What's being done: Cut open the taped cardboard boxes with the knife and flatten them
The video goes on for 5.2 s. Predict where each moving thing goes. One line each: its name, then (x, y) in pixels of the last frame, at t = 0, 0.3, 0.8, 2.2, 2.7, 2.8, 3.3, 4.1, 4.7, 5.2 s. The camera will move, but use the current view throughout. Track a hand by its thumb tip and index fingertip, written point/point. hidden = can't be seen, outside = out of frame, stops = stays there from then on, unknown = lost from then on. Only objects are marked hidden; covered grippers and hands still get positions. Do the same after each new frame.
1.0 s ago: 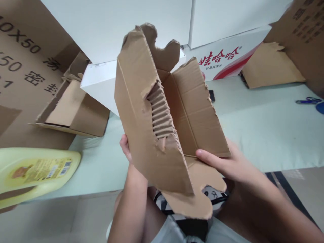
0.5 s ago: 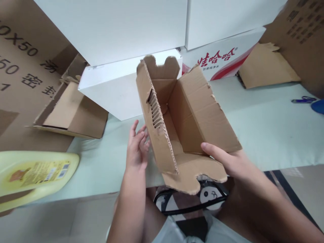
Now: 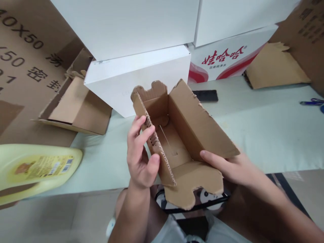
left hand: (157, 156)/(154, 128) (150, 150)/(158, 158) (142, 139)/(146, 152) (149, 137)/(136, 138) (148, 138)/(135, 138) (148, 138)/(135, 138) (141, 134)/(135, 137) (145, 134)/(139, 139) (147, 130)/(141, 138) (152, 136)/(137, 124)
right hand: (199, 150)/(201, 160) (195, 156)/(200, 164) (195, 158)/(196, 164) (195, 160)/(196, 165) (195, 159)/(198, 165) (196, 159)/(200, 165) (199, 149)/(202, 158) (198, 153)/(207, 162) (194, 158)/(195, 165) (192, 160)/(194, 164)

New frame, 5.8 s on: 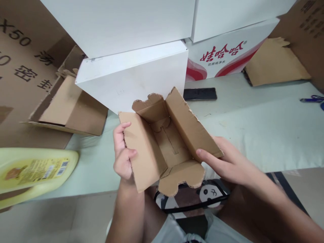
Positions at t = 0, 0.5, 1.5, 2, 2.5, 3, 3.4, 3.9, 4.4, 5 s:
small brown cardboard box: (167, 142) (163, 169) (170, 156) (158, 147) (171, 128) (192, 151) (179, 155) (178, 156) (188, 156) (187, 156)
white utility knife: (200, 126) (200, 126) (200, 126) (200, 126) (200, 126) (200, 126) (200, 126) (201, 133) (237, 148) (235, 154)
left hand: (137, 150)/(129, 125) (124, 137)/(114, 125) (146, 132)/(148, 126) (120, 130)/(126, 124) unknown
right hand: (197, 149)/(195, 154) (196, 197)/(194, 169) (192, 182)/(177, 160) (196, 161)/(187, 127) (200, 147)/(203, 115) (199, 137)/(190, 117) (195, 131)/(190, 119) (201, 132)/(194, 121) (230, 132)/(216, 133) (199, 148)/(200, 148)

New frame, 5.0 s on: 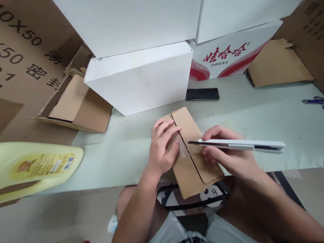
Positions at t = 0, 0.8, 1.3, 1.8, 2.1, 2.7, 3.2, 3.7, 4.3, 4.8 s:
white utility knife: (238, 144) (228, 152) (228, 151) (229, 155) (231, 155) (230, 154) (228, 157) stops
right hand: (202, 144)/(203, 145) (197, 145)/(198, 146) (198, 143)/(199, 146) (199, 144)/(197, 145) (200, 145)/(199, 146) (199, 145)/(198, 147) (196, 148)/(196, 149) (197, 149)/(196, 150) stops

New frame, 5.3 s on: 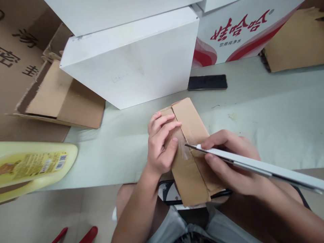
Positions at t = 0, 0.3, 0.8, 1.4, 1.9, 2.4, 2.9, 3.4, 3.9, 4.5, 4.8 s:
small brown cardboard box: (189, 153) (190, 153) (186, 152) stops
white utility knife: (254, 167) (257, 169) (266, 144) (205, 132) (210, 119) stops
left hand: (177, 136)/(181, 126) (176, 136)/(181, 126) (163, 136)/(172, 129) (160, 135)/(168, 128) (169, 134)/(172, 125) (171, 134)/(174, 128) (173, 135)/(176, 129) stops
right hand: (202, 152)/(203, 155) (202, 152)/(202, 154) (239, 126)/(237, 124) (211, 126)/(203, 121) (193, 191)/(193, 182) (198, 189)/(195, 177) (197, 193)/(196, 176) (193, 183)/(202, 176) (193, 181)/(197, 176) (191, 176)/(195, 175) (191, 175)/(195, 176)

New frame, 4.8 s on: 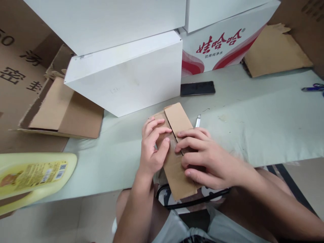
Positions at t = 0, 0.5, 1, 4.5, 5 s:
small brown cardboard box: (177, 151) (177, 151) (178, 152) (166, 119) (200, 144)
left hand: (167, 137)/(171, 133) (167, 137)/(171, 133) (167, 137)/(170, 132) (109, 127)/(112, 124) unknown
right hand: (183, 172)/(187, 173) (183, 171)/(186, 172) (186, 173)/(192, 173) (217, 112)/(213, 111) outside

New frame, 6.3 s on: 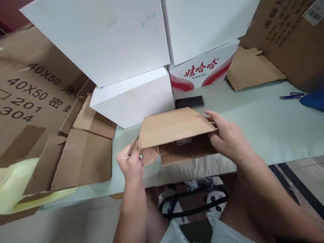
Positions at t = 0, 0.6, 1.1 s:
small brown cardboard box: (175, 135) (193, 133) (186, 126)
left hand: (143, 142)/(142, 150) (147, 136)/(145, 130) (142, 135)/(141, 135)
right hand: (208, 131)/(201, 114) (211, 118)/(212, 106) (223, 110)/(216, 99)

